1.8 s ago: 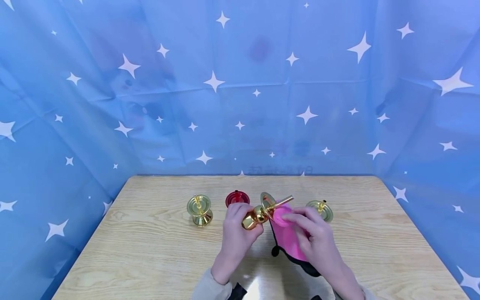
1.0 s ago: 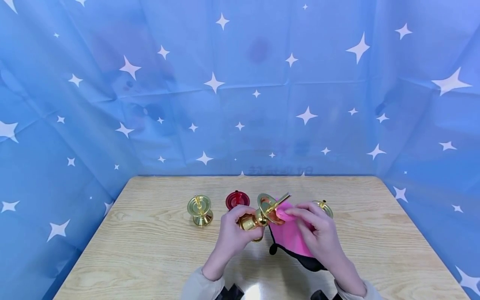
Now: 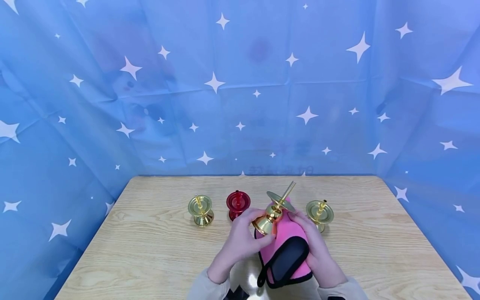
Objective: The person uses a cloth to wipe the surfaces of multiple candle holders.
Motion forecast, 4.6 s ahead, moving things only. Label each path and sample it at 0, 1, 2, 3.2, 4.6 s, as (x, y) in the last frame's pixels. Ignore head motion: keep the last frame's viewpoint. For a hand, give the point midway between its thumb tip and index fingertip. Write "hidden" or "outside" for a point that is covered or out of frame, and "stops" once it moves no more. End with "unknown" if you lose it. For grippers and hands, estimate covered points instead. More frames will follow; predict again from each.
gold candle holder: (274, 212) (279, 206) (271, 199) (268, 197) (267, 201)
pink cloth with black trim: (286, 248) (289, 242) (284, 232) (280, 238) (289, 250)
left hand: (279, 225) (279, 220) (270, 211) stops

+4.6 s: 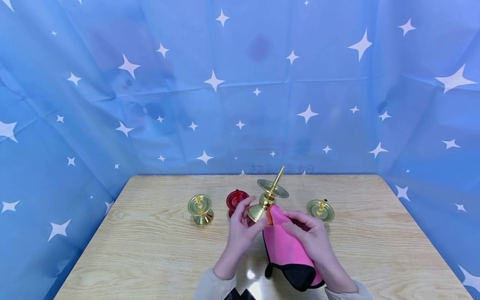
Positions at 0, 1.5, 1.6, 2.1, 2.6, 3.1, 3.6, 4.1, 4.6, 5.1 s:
gold candle holder: (267, 201) (273, 201) (274, 202) (275, 204) (274, 206) stops
pink cloth with black trim: (289, 250) (316, 253) (317, 253) (318, 254) (317, 253) (316, 252) stops
left hand: (268, 211) (284, 205) (284, 206) (284, 209) (283, 212) (283, 213) (283, 214) (276, 214) (259, 219) (243, 212)
right hand: (288, 218) (323, 223) (325, 223) (326, 223) (327, 222) (328, 223) (327, 223) stops

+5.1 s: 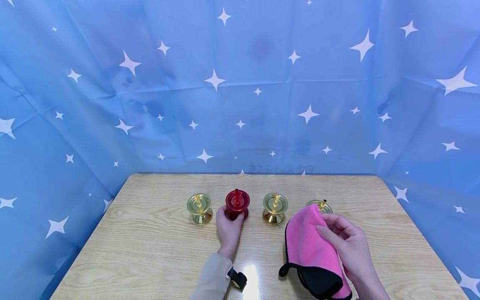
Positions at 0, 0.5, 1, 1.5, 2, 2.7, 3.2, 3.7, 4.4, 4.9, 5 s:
red candle holder: (238, 205) (238, 205) (239, 206) (241, 209) (247, 210) (252, 214) (253, 215) (259, 215) stops
pink cloth with black trim: (313, 251) (312, 250) (312, 251) (308, 247) (298, 242) (284, 231) (280, 229) (281, 228) (289, 224) (285, 229) (285, 229)
left hand: (242, 211) (244, 210) (246, 211) (248, 216) (253, 217) (258, 221) (259, 222) (266, 222) stops
right hand: (324, 222) (324, 222) (324, 222) (322, 217) (317, 211) (300, 205) (291, 202) (287, 206) (302, 200) (293, 206) (293, 206)

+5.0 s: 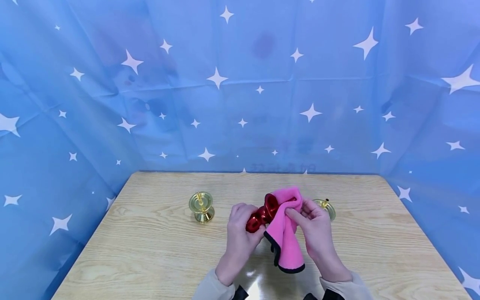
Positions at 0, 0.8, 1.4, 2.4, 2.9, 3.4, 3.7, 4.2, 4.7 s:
red candle holder: (264, 212) (260, 209) (258, 211) (259, 211) (261, 216) (256, 209) (255, 204) (265, 215) (265, 207)
pink cloth with black trim: (287, 228) (280, 231) (281, 225) (285, 237) (293, 225) (288, 236) (274, 247) stops
left hand: (267, 219) (265, 213) (263, 214) (261, 215) (264, 221) (261, 214) (261, 211) (269, 220) (267, 213)
right hand: (295, 205) (293, 209) (290, 216) (290, 220) (299, 210) (295, 212) (288, 214) (284, 209) (282, 212)

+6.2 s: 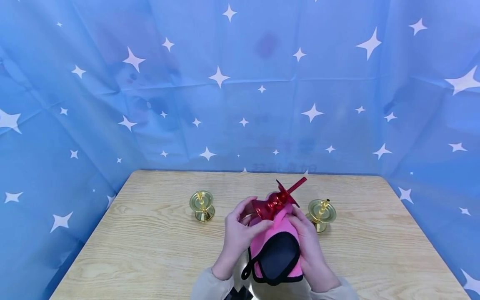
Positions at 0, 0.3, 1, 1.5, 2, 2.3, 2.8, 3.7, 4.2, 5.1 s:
red candle holder: (275, 202) (265, 194) (269, 198) (264, 195) (262, 195) (260, 192) (260, 191) (251, 202) (247, 200) (243, 198)
pink cloth with black trim: (277, 246) (278, 241) (269, 248) (271, 250) (273, 242) (268, 244) (271, 244) (277, 248) (281, 252) (299, 249)
left hand: (270, 209) (262, 204) (262, 205) (258, 203) (258, 204) (256, 203) (257, 203) (257, 208) (255, 205) (251, 204)
right hand: (290, 208) (286, 214) (279, 211) (276, 215) (276, 214) (278, 213) (280, 212) (276, 218) (286, 221) (307, 216)

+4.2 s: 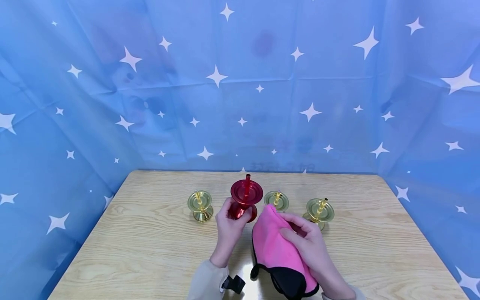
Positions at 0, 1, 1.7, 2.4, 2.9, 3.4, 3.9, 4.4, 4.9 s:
pink cloth with black trim: (280, 252) (297, 248) (299, 250) (298, 249) (297, 248) (296, 246) stops
left hand: (253, 205) (250, 204) (250, 204) (249, 208) (246, 209) (229, 219) (210, 217) (206, 212) (209, 212)
right hand: (284, 221) (305, 215) (308, 216) (306, 216) (306, 215) stops

